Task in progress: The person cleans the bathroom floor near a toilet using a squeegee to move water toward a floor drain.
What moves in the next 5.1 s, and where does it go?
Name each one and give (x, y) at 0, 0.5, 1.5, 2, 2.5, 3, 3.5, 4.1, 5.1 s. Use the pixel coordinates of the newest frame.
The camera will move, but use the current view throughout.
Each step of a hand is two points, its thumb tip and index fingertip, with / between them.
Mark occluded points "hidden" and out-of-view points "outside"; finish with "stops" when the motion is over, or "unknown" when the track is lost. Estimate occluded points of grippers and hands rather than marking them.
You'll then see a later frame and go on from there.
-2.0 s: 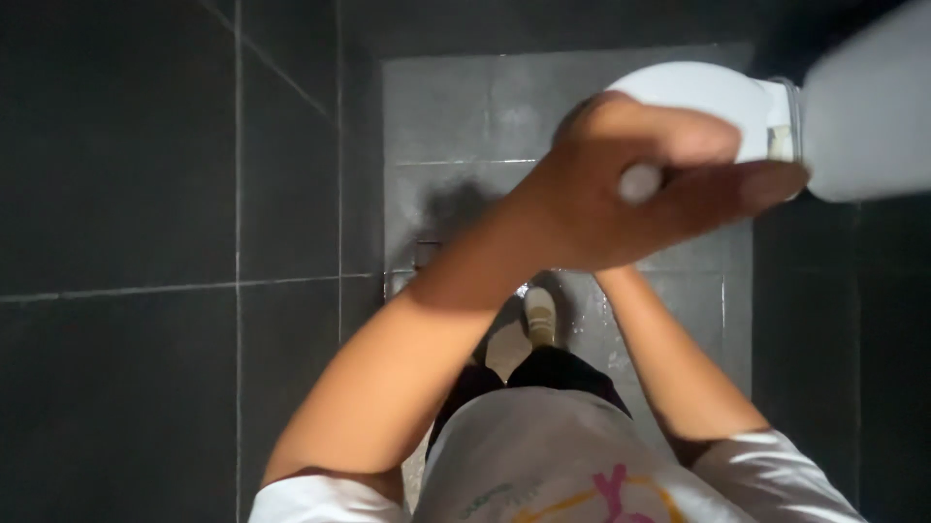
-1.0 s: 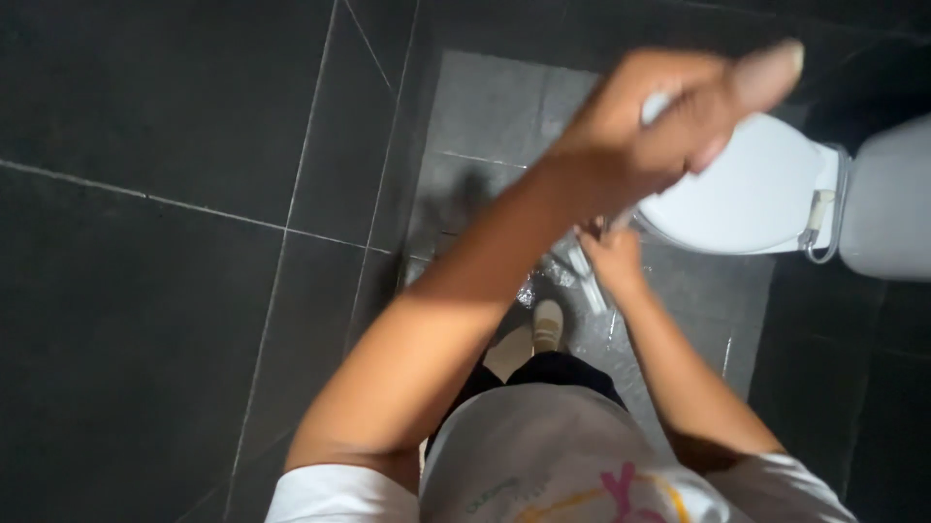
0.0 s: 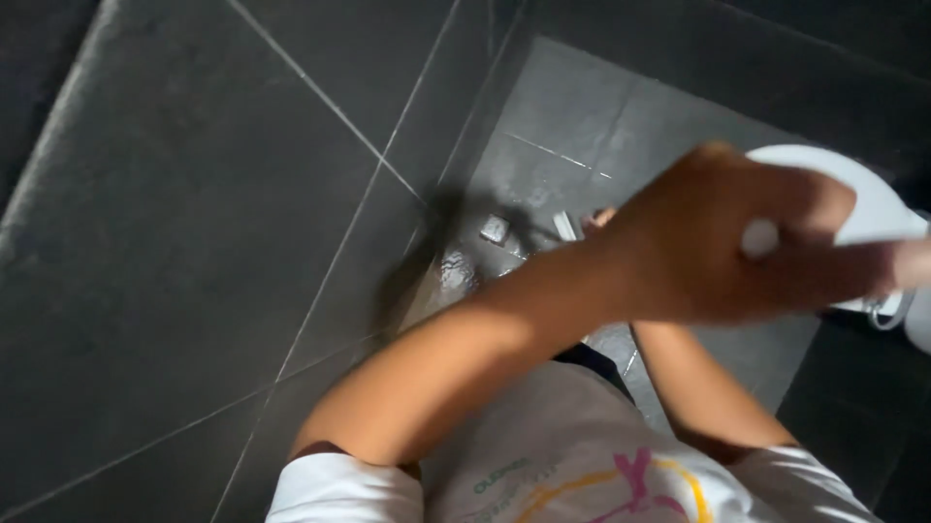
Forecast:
long-handled white floor squeegee: (585, 227) (799, 53) (712, 254) (606, 277) (591, 232) (657, 212) (742, 349) (802, 415) (840, 410)
left hand: (909, 291)/(785, 284) (908, 95)/(813, 107) (876, 292)/(765, 290) (764, 319)/(711, 291) (821, 243)/(750, 245) (740, 262)/(699, 257) (901, 419)/(831, 408) outside/(857, 514) outside
right hand: (587, 229)/(603, 238) (552, 183)/(569, 159) (581, 254)/(590, 266) (587, 230)/(594, 239) (591, 216)/(598, 221) (614, 182)/(621, 206) (668, 315)/(670, 320) (757, 363)/(747, 383) (765, 352)/(760, 368)

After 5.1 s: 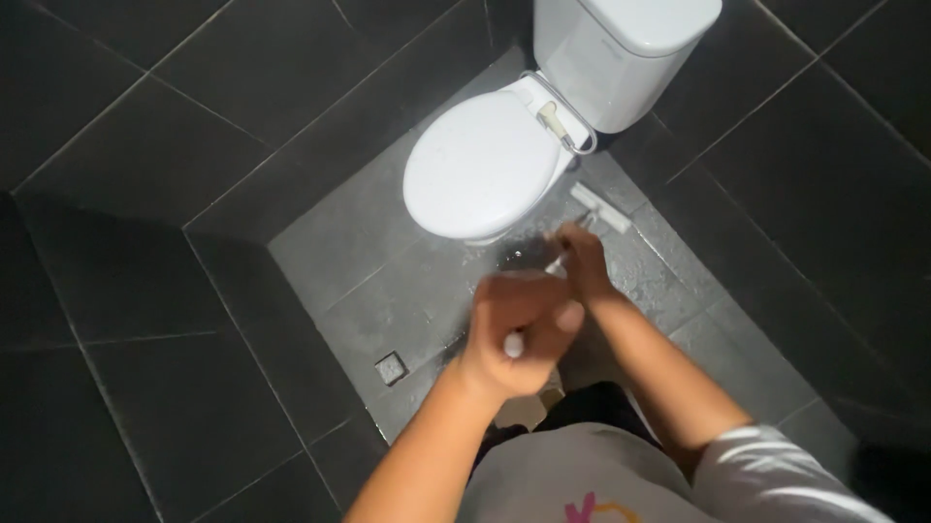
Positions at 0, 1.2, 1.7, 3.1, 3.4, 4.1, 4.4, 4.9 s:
long-handled white floor squeegee: (560, 261) (590, 291) (582, 250) (590, 296) (618, 277) (445, 335) (459, 394) (452, 372)
left hand: (576, 314)/(557, 328) (575, 318)/(562, 320) (603, 305)/(589, 308) (624, 387)/(596, 387) (676, 363)/(645, 362) (459, 468)/(417, 497) (451, 423)/(429, 441) (397, 521)/outside
right hand: (553, 240)/(567, 250) (594, 272)/(603, 281) (571, 222)/(584, 231) (577, 279)/(583, 279) (602, 266)/(609, 264) (465, 351)/(457, 359) (498, 323)/(501, 325) (457, 381)/(470, 378)

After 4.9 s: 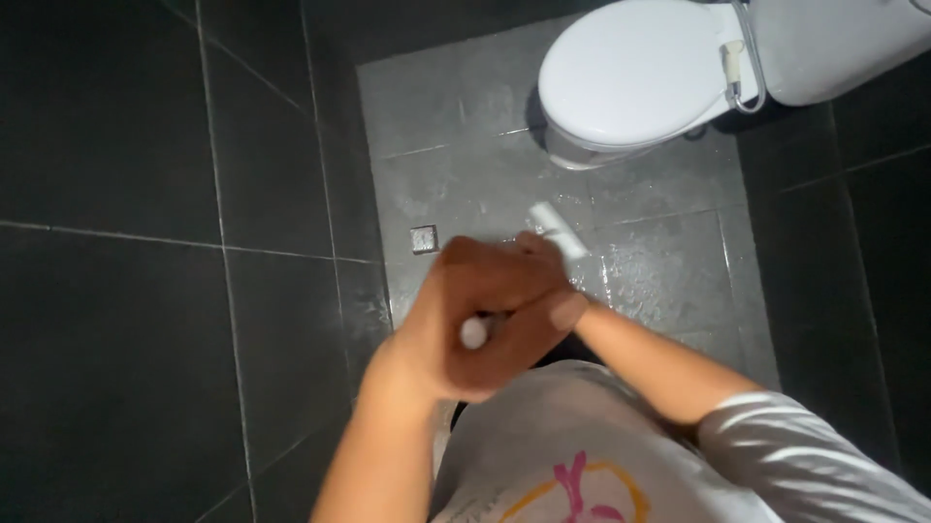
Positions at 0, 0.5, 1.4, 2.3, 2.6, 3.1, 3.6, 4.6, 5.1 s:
long-handled white floor squeegee: (548, 240) (540, 275) (576, 244) (569, 216) (600, 206) (464, 270) (442, 190) (505, 221) (475, 197)
left hand: (560, 308)/(502, 340) (645, 263)/(594, 292) (577, 216)/(548, 251) (722, 283)/(628, 306) (785, 289)/(683, 307) (486, 219)/(463, 269) (442, 216)/(435, 239) (454, 262)/(447, 265) (476, 228)/(472, 244)
right hand: (507, 266)/(519, 269) (549, 245)/(554, 244) (552, 249)/(545, 244) (601, 248)/(607, 249) (614, 254)/(622, 257) (483, 246)/(498, 245) (447, 208)/(464, 207) (487, 267)/(489, 250) (467, 198)/(478, 197)

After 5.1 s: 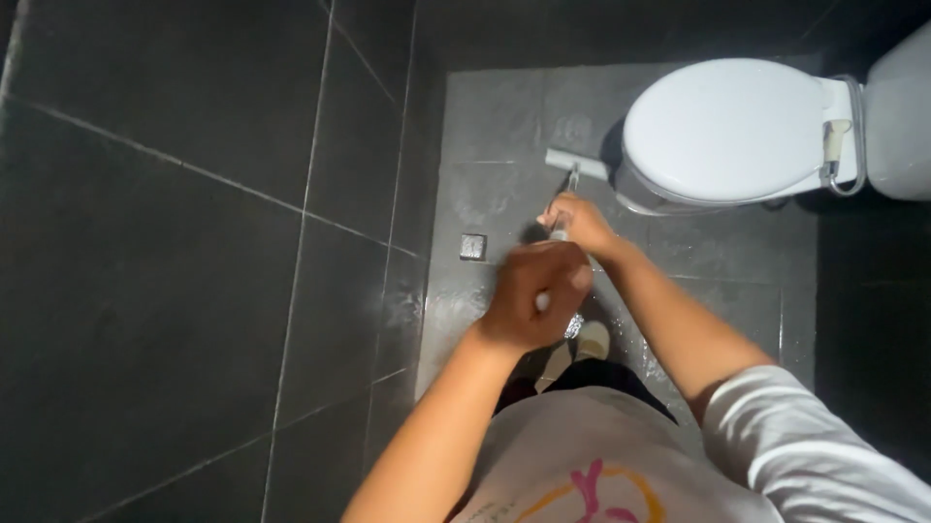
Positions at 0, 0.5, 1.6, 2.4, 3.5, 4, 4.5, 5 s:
long-handled white floor squeegee: (560, 228) (508, 272) (481, 283) (450, 327) (449, 315) (415, 319) (458, 323) (481, 280)
left hand: (579, 272)/(569, 286) (488, 343)/(478, 316) (478, 378)/(461, 374) (427, 427)/(421, 423) (430, 368)/(426, 387) (350, 374)/(384, 373) (421, 425)/(413, 417) (467, 319)/(466, 331)
right hand: (540, 221)/(551, 222) (490, 290)/(484, 290) (472, 272)/(487, 278) (450, 309)/(450, 302) (454, 297)/(453, 298) (432, 307)/(433, 304) (463, 311)/(472, 308) (477, 263)/(491, 265)

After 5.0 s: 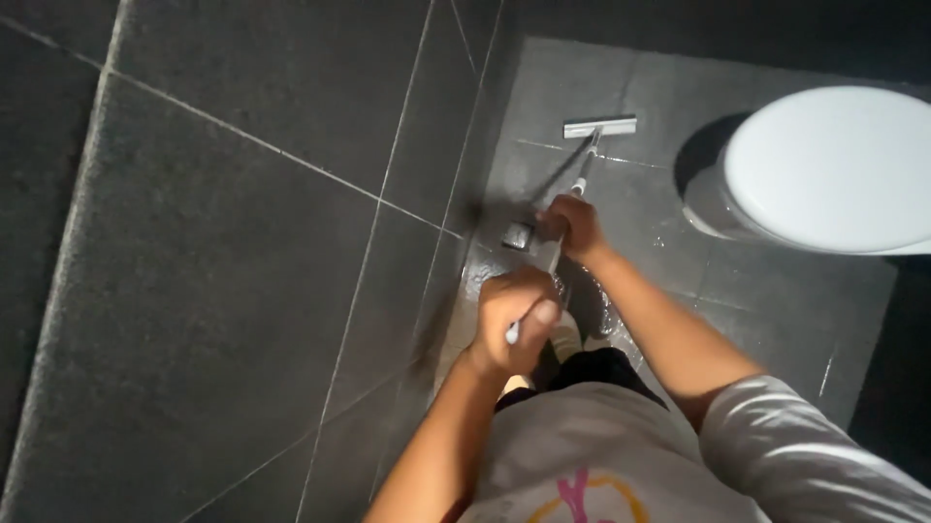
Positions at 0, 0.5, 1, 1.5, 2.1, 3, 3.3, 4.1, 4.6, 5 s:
long-handled white floor squeegee: (556, 244) (568, 282) (550, 291) (543, 270) (526, 292) (576, 275) (572, 311) (547, 271) (545, 323) (531, 278)
left hand: (557, 302)/(551, 313) (581, 403)/(559, 400) (550, 396)/(534, 396) (562, 350)/(561, 353) (539, 375)/(528, 379) (574, 371)/(564, 378) (555, 464)/(534, 457) (556, 373)/(547, 384) (529, 479)/(512, 455) (511, 379)/(512, 377)
right hand: (542, 217)/(556, 222) (545, 259)/(556, 264) (535, 281)/(546, 287) (528, 244)/(538, 244) (513, 262)/(525, 267) (569, 245)/(575, 249) (561, 279)/(579, 291) (538, 234)/(547, 236) (542, 284)/(550, 294) (529, 243)/(535, 240)

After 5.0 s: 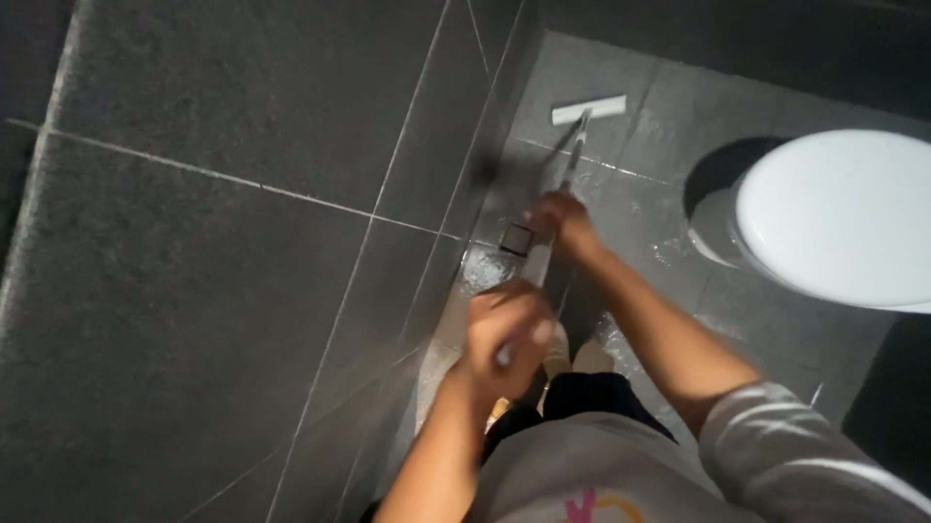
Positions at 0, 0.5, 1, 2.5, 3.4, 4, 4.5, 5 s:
long-handled white floor squeegee: (544, 244) (540, 271) (540, 303) (526, 327) (573, 305) (603, 366) (645, 342) (620, 418)
left hand: (545, 327)/(545, 326) (549, 370)/(535, 378) (525, 426)/(507, 415) (515, 501)/(493, 482) (580, 490)/(550, 462) outside (598, 442)/(584, 438) outside
right hand: (532, 218)/(538, 215) (525, 231)/(535, 236) (544, 279)/(540, 275) (525, 287)/(534, 291) (554, 266)/(554, 267) (571, 308)/(591, 323) (638, 290)/(641, 308) (601, 347)/(605, 368)

